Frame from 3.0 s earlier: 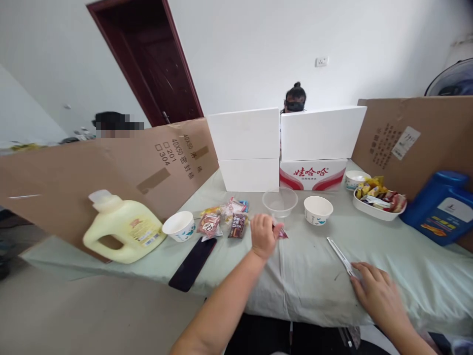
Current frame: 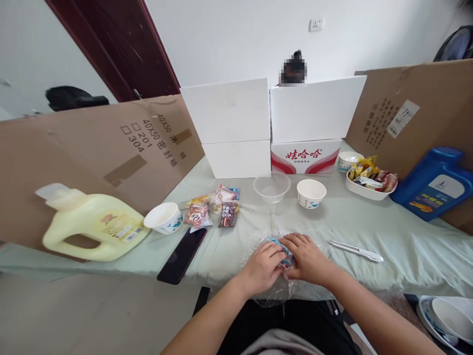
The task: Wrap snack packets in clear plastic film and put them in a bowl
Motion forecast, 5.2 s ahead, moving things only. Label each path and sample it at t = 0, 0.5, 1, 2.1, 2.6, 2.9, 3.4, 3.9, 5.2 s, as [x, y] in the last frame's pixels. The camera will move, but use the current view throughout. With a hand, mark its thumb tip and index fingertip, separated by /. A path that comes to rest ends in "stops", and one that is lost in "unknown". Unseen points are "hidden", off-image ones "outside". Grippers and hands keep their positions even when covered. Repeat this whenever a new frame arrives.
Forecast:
blue and red snack packets: [285, 257] [301, 256] [292, 252] [274, 185] [268, 192] [269, 192] [268, 192] [265, 189] [265, 189]
clear plastic film: [282, 277] [285, 279] [283, 271] [277, 255] [277, 255] [277, 255] [277, 255] [276, 264] [279, 248]
left hand: [283, 267]/[289, 260] [301, 270]/[305, 245] [286, 262]/[299, 247] [280, 178]/[274, 174] [270, 176]/[265, 176] [270, 188]/[265, 184] [264, 180]/[260, 176] [279, 223]/[281, 222] [259, 231]/[257, 222]
right hand: [285, 272]/[279, 242] [312, 281]/[306, 244] [314, 281]/[306, 244] [314, 273]/[307, 242] [311, 268]/[306, 243] [310, 271]/[308, 243] [317, 271]/[307, 244] [316, 278]/[305, 246] [302, 244]/[300, 226]

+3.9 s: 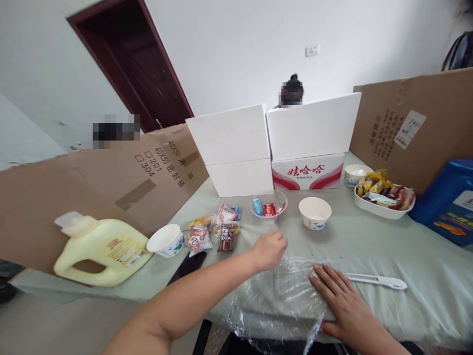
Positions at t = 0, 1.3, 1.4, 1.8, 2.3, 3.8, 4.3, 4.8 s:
clear plastic film: [277, 299] [280, 279] [278, 279] [272, 279] [280, 287] [279, 281] [282, 278] [285, 275]
left hand: [281, 249]/[283, 247] [258, 259]/[257, 247] [249, 276]/[250, 267] [233, 324]/[242, 317] [240, 273]/[241, 264] [250, 292]/[248, 263] [237, 290]/[243, 293] [246, 262]/[248, 263]
right hand: [327, 319]/[310, 277] [306, 275]/[304, 252] [321, 317]/[308, 267] [302, 290]/[296, 257] [323, 286]/[323, 268] [310, 305]/[307, 267] [338, 310]/[331, 306] [323, 270]/[327, 271]

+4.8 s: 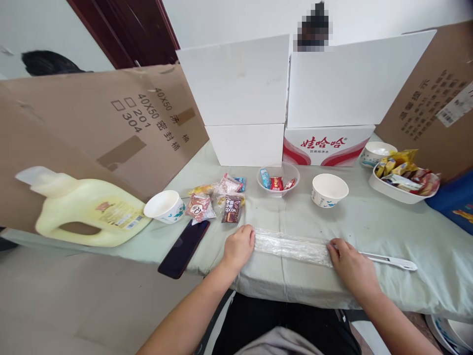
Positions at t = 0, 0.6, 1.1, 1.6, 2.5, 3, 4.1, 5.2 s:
clear plastic film: [291, 248] [288, 243] [308, 273] [290, 248] [289, 241] [301, 243] [303, 237] [307, 231]
left hand: [251, 233]/[253, 233] [281, 251]/[281, 231] [303, 283]/[305, 274] [302, 309]/[294, 260] [291, 281]/[299, 271] [296, 235]/[300, 234] [298, 233]/[302, 236] [298, 232]/[301, 224]
right hand: [330, 245]/[332, 245] [289, 275]/[295, 239] [355, 313]/[336, 304] [298, 237]/[293, 236] [287, 217]/[289, 221] [299, 216]/[301, 218] [309, 259]/[300, 256] [315, 218]/[314, 218]

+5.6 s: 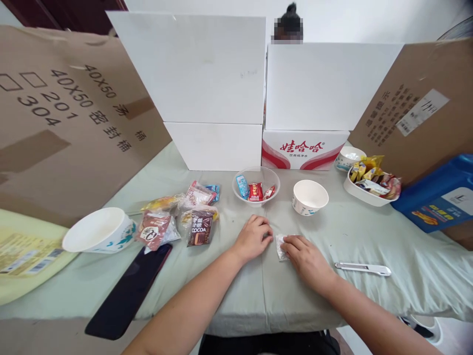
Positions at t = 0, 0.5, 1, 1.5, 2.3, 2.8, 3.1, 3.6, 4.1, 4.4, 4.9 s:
clear plastic film: [283, 247] [301, 196] hidden hidden hidden hidden hidden hidden hidden hidden hidden
brown cocoa snack packets: [200, 228] [200, 228] [200, 228] [203, 228] [258, 263] [258, 265] [266, 274] [261, 284] [261, 284] [261, 284] [272, 276]
clear plastic film: [200, 228] [200, 228] [200, 228] [204, 228] [260, 259] [260, 260] [267, 270] [266, 274] [271, 288] [263, 304] [268, 297]
white utility knife: [363, 268] [363, 268] [363, 268] [352, 268] [321, 274] [326, 249] [345, 261] stops
left hand: [271, 237]/[273, 236] [270, 237]/[274, 233] [274, 242]/[275, 234] [208, 236]/[206, 218] [238, 282]/[251, 280] [247, 278]/[244, 254] [249, 284]/[257, 280] [194, 278]/[191, 263] [257, 316]/[260, 322] [257, 336]/[261, 336] [267, 283]/[272, 258]
right hand: [288, 253]/[280, 250] [304, 197]/[304, 196] [307, 193]/[306, 190] [354, 282]/[348, 265] [329, 280]/[318, 274] [335, 254]/[327, 248] [283, 290]/[281, 265] [331, 290]/[328, 286] [325, 328]/[314, 333] [304, 354]/[287, 354] [291, 260]/[275, 247]

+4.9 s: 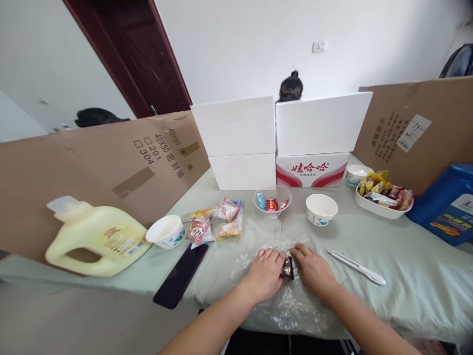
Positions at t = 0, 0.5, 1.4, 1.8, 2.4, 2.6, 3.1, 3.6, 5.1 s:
brown cocoa snack packets: [285, 267] [269, 202] [281, 197] [275, 198] stops
clear plastic film: [285, 294] [270, 267] [270, 267] [285, 280] [281, 280] [283, 281] [283, 283] [282, 282] [282, 276]
left hand: [283, 278]/[286, 258] [276, 204]/[274, 196] [278, 202]/[285, 194] [266, 271]/[265, 254] [228, 312]/[242, 308] [233, 296]/[237, 303] [244, 269]/[246, 274] [240, 259]/[239, 251] [238, 284]/[244, 284]
right hand: [304, 261]/[290, 250] [304, 261]/[290, 251] [301, 259]/[292, 249] [309, 269]/[305, 255] [332, 326]/[319, 322] [338, 322]/[333, 328] [324, 279]/[323, 279] [322, 275]/[322, 264] [331, 304]/[323, 300]

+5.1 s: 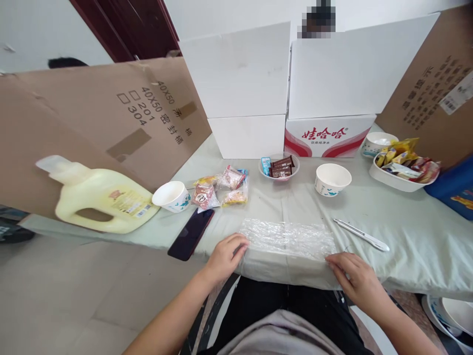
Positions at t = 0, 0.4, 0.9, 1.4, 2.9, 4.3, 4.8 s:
clear plastic film: [287, 240] [286, 234] [279, 234] [305, 257] [302, 229] [295, 216] [293, 214]
left hand: [244, 245]/[249, 245] [249, 224]/[250, 214] [274, 242]/[269, 220] [314, 285]/[313, 262] [299, 218]/[300, 217] [288, 211]/[300, 202] [292, 218]/[293, 209]
right hand: [333, 265]/[325, 261] [324, 235]/[324, 227] [285, 256]/[288, 227] [352, 292]/[335, 283] [308, 213]/[306, 206] [300, 209]/[300, 213] [303, 212]/[297, 210]

